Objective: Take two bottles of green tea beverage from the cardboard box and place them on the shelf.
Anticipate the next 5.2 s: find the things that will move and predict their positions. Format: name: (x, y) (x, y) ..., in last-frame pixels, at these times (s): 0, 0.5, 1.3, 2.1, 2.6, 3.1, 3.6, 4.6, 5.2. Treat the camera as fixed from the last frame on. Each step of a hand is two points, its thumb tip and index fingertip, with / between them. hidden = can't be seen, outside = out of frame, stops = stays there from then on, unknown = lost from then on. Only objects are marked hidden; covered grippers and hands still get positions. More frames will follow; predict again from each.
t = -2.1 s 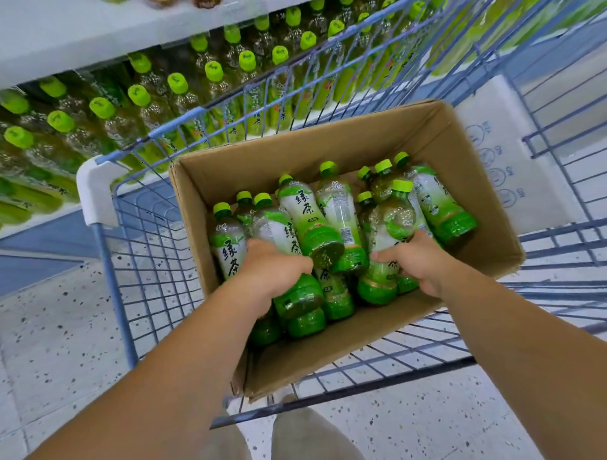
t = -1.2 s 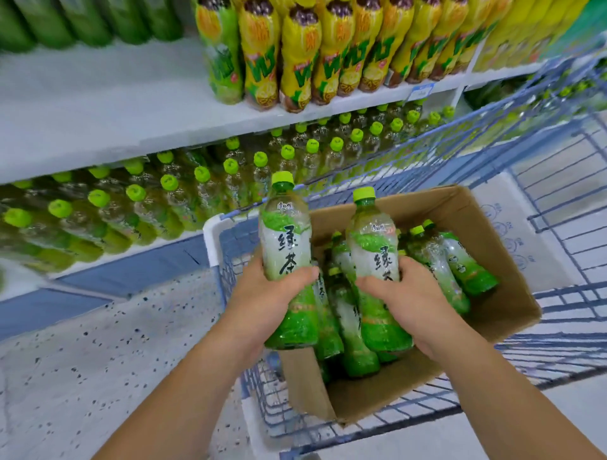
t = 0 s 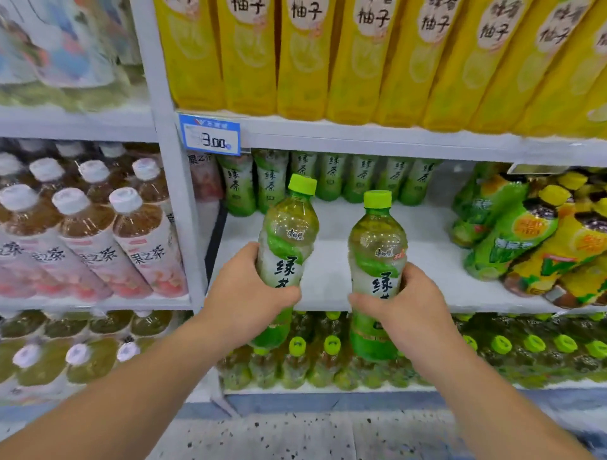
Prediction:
green tea bottle: (283, 261) (298, 221) (304, 184) (304, 169) (303, 168) (303, 169) (304, 186) stops
green tea bottle: (377, 275) (365, 224) (350, 189) (338, 170) (339, 171) (339, 171) (336, 188) stops
left hand: (300, 287)/(282, 261) (315, 247)/(297, 219) (312, 223)/(294, 207) (308, 209)/(290, 201) (300, 214)/(290, 213) (303, 210)/(295, 221) (304, 219)/(295, 213) (348, 381)/(334, 355) unknown
right hand: (347, 291)/(367, 271) (340, 247)/(360, 222) (335, 229)/(347, 213) (326, 209)/(335, 194) (326, 208)/(336, 199) (326, 208)/(334, 200) (337, 212)/(349, 207) (477, 447)/(474, 416) unknown

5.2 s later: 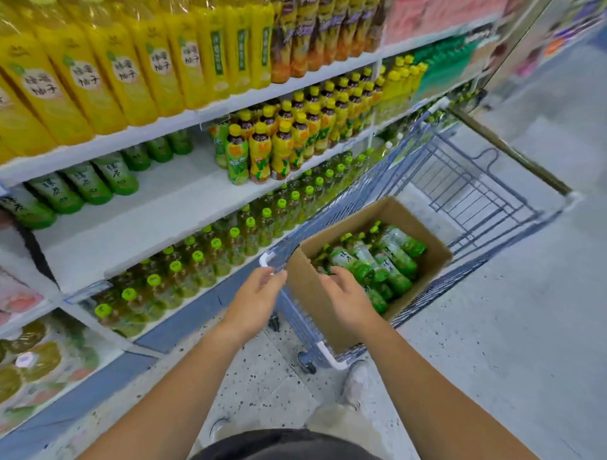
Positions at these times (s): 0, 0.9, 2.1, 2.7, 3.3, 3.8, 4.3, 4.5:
green tea bottle: (349, 264) (349, 264) (344, 270) (343, 259) (313, 237) (219, 242) (137, 223) (135, 202)
green tea bottle: (366, 258) (366, 258) (362, 264) (370, 260) (349, 231) (261, 227) (180, 205) (182, 190)
left hand: (287, 265)/(280, 261) (352, 256)/(331, 261) (352, 269)/(340, 269) (352, 263)/(341, 260) (320, 243)/(305, 231) (228, 246)/(207, 236) (159, 230)/(131, 220) (156, 213)/(131, 199)
right hand: (326, 271)/(333, 263) (379, 252)/(380, 249) (353, 263)/(362, 261) (362, 262)/(363, 265) (338, 234)/(338, 230) (246, 237)/(252, 228) (174, 221)/(180, 206) (174, 205)/(181, 190)

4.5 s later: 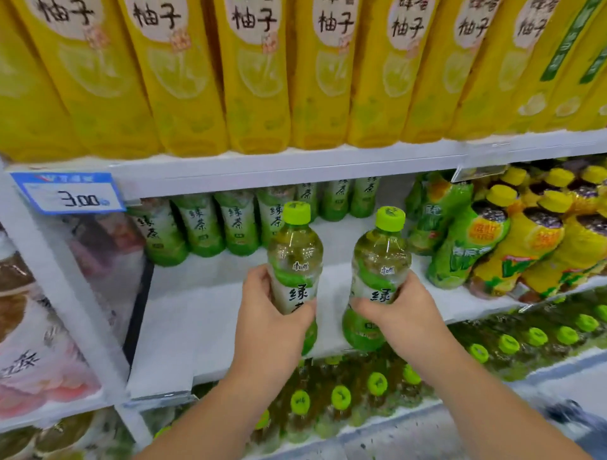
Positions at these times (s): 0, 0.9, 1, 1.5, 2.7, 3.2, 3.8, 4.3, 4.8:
green tea bottle: (295, 277) (324, 229) (324, 224) (323, 207) (321, 203) (322, 202) (323, 214) stops
green tea bottle: (377, 279) (379, 226) (374, 218) (361, 205) (355, 200) (354, 199) (357, 209) stops
left hand: (316, 305)/(289, 269) (336, 273)/(310, 244) (336, 266)/(310, 242) (328, 240)/(303, 232) (319, 239)/(299, 230) (319, 237)/(298, 227) (325, 247)/(303, 238) (315, 286)/(311, 293) (387, 398)/(366, 393)
right hand: (348, 300)/(369, 276) (356, 275)/(368, 250) (353, 266)/(365, 243) (346, 243)/(352, 222) (341, 231)/(346, 218) (341, 231)/(346, 220) (352, 243)/(364, 228) (387, 295)/(388, 286) outside

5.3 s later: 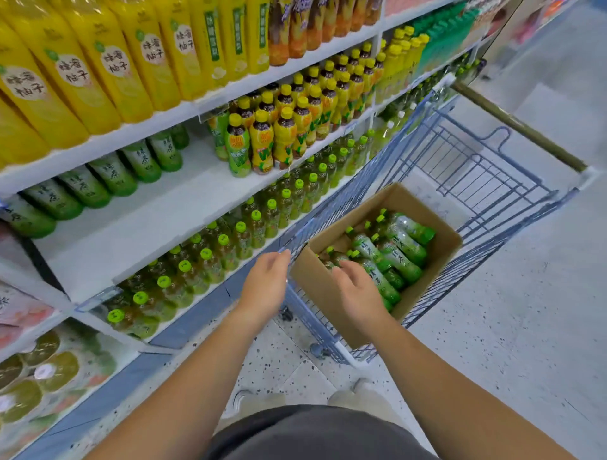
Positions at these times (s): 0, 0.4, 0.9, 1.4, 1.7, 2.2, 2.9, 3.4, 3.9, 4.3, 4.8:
green tea bottle: (367, 248) (367, 248) (367, 248) (367, 248) (367, 248) (371, 251) (377, 244) (386, 237) (381, 240) (362, 226) (303, 225)
green tea bottle: (411, 227) (411, 227) (411, 227) (411, 227) (411, 227) (404, 222) (409, 227) (414, 230) (418, 223) (398, 217) (350, 223)
left hand: (289, 247)/(291, 251) (394, 244)/(385, 250) (414, 233)/(395, 240) (381, 237)/(366, 245) (375, 243)/(360, 243) (373, 243)/(364, 245) (385, 239)/(368, 238) (393, 232)/(377, 223) (393, 243)/(372, 222) (376, 232)/(363, 219) (313, 230)/(302, 219)
right hand: (339, 265)/(342, 258) (415, 259)/(411, 255) (436, 236)/(430, 234) (414, 232)/(415, 230) (406, 234)/(409, 231) (409, 233)/(413, 222) (409, 235)/(415, 224) (406, 242)/(411, 236) (409, 230)/(415, 224) (388, 227)/(393, 219) (337, 234)/(340, 222)

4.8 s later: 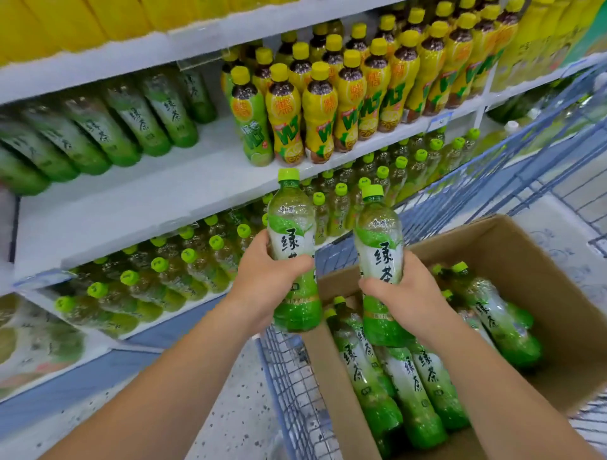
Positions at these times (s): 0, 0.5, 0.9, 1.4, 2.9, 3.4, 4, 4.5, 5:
green tea bottle: (293, 249) (121, 211) (82, 183) (102, 159) (100, 164) (99, 164) (2, 189) outside outside
green tea bottle: (381, 265) (209, 209) (167, 164) (195, 135) (203, 94) (193, 103) stops
left hand: (309, 263)/(297, 238) (154, 222)/(133, 195) (114, 193)/(91, 166) (130, 162)/(102, 144) (145, 192)/(122, 181) (137, 195)/(125, 179) (48, 221)/(42, 206) (27, 210)/(21, 206) (30, 213)/(20, 208)
right hand: (353, 279)/(368, 259) (188, 228)/(205, 206) (147, 182)/(168, 162) (177, 152)/(190, 130) (198, 125)/(211, 109) (161, 152)/(154, 139) (27, 202)/(18, 191) (13, 193)/(8, 184) outside/(20, 198)

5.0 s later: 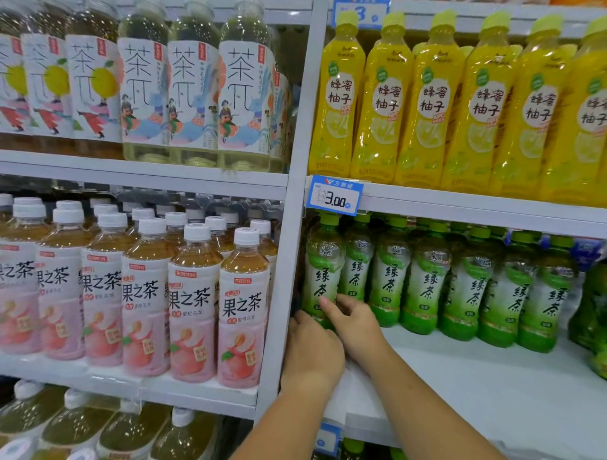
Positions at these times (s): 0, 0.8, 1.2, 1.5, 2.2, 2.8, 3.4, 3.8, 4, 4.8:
left hand: (322, 329)/(306, 319) (354, 335)/(345, 331) (499, 355)/(465, 373) unknown
right hand: (318, 297)/(319, 310) (419, 343)/(418, 344) outside unknown

